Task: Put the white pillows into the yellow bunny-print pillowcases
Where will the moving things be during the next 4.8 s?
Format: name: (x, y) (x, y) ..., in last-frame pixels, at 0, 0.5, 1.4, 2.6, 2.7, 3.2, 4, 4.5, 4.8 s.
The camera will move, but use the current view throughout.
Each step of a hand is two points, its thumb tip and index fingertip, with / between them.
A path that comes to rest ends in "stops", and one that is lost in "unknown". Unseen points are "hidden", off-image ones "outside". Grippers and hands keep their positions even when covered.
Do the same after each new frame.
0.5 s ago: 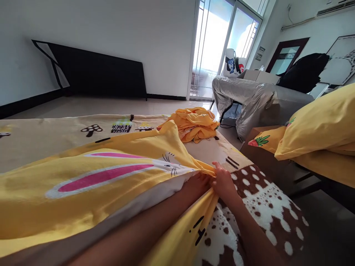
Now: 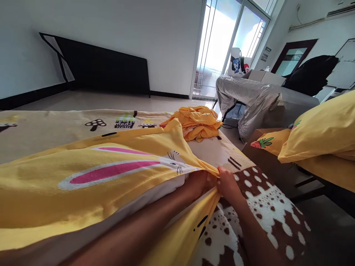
white pillow: (122, 209) (123, 208) (126, 205) (128, 205) (128, 206) (128, 206) (128, 205) (128, 207) (125, 208)
right hand: (221, 181)/(216, 177) (211, 173)/(210, 170) (210, 170)/(208, 171) (208, 173)/(209, 169) (213, 173)/(209, 171) (213, 175)/(208, 170) (212, 173)/(206, 174) (212, 174)/(205, 174) (209, 171)/(204, 170)

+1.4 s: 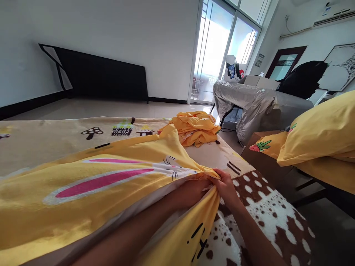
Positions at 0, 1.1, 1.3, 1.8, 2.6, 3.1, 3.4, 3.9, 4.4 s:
white pillow: (122, 218) (124, 219) (124, 219) (124, 220) (125, 218) (124, 220) (121, 222) (118, 227) (121, 229)
left hand: (213, 189)/(218, 188) (209, 182)/(212, 173) (206, 181)/(210, 177) (206, 182)/(211, 178) (204, 184)/(212, 176) (207, 180)/(210, 176) (207, 179)/(208, 175) (208, 178)/(209, 179) (207, 177)/(205, 180)

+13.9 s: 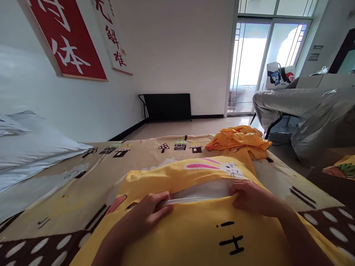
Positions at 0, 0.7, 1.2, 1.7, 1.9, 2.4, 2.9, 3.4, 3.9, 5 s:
yellow bunny-print pillowcase: (191, 214) (191, 211) (189, 214) (191, 213) (191, 216) (178, 232) (173, 242) (180, 241) (182, 241) (179, 246)
white pillow: (197, 192) (192, 183) (187, 187) (188, 186) (184, 189) (158, 212) stops
left hand: (175, 206)/(166, 213) (174, 190)/(169, 200) (150, 194)/(146, 194) unknown
right hand: (238, 204)/(235, 203) (230, 180)/(234, 186) (239, 180)/(240, 181) (243, 178)/(237, 173) (238, 183)/(231, 178) (218, 208)/(212, 199) (117, 231)/(115, 231) (127, 219)/(125, 221) (124, 221)/(121, 226) (146, 204)/(142, 212)

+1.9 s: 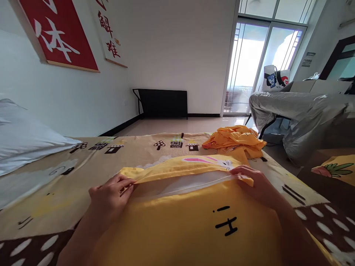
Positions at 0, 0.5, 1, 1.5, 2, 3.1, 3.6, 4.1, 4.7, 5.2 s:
yellow bunny-print pillowcase: (189, 213) (175, 229) (171, 239) (178, 238) (179, 237) (177, 243) (173, 244) (168, 241) (158, 247) (171, 227)
white pillow: (186, 185) (160, 208) (160, 208) (160, 208) (160, 208) (160, 208) (160, 208) (160, 208) hidden hidden
left hand: (134, 184)/(136, 186) (122, 202)/(123, 209) (112, 203)/(108, 211) (117, 212)/(106, 224) (113, 211)/(111, 216) (95, 214)/(96, 218) (124, 201)/(127, 206) (126, 188)/(127, 195) (112, 192)/(113, 201) (121, 189)/(122, 196)
right hand: (236, 180)/(229, 176) (216, 204)/(210, 196) (111, 229)/(108, 229) (121, 217)/(119, 219) (118, 219)/(115, 225) (142, 201)/(138, 210) (142, 201)/(136, 207) (150, 195)/(147, 201) (184, 183)/(183, 187) (220, 174)/(220, 176)

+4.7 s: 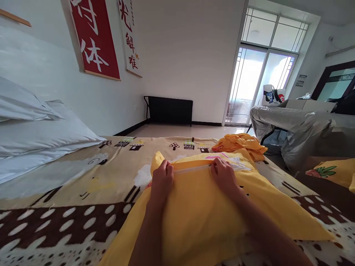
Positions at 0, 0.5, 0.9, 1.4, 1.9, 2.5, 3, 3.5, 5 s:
yellow bunny-print pillowcase: (202, 201) (207, 192) (222, 183) (222, 183) (219, 179) (212, 182) (212, 183) (211, 184) (217, 176)
left hand: (169, 166)/(170, 171) (173, 165)/(174, 170) (195, 163)/(194, 160) (236, 157)/(236, 160) (233, 158)/(233, 162) (233, 159)/(232, 163) (234, 159)/(233, 163) (235, 160)/(234, 163) (236, 160)/(235, 165)
right hand: (215, 164)/(213, 168) (237, 162)/(236, 164) (244, 162)/(240, 165) (245, 162)/(243, 166) (244, 164)/(242, 168) (245, 164)/(246, 167) (254, 163)/(257, 166) (259, 165)/(260, 167) (254, 166)/(249, 164)

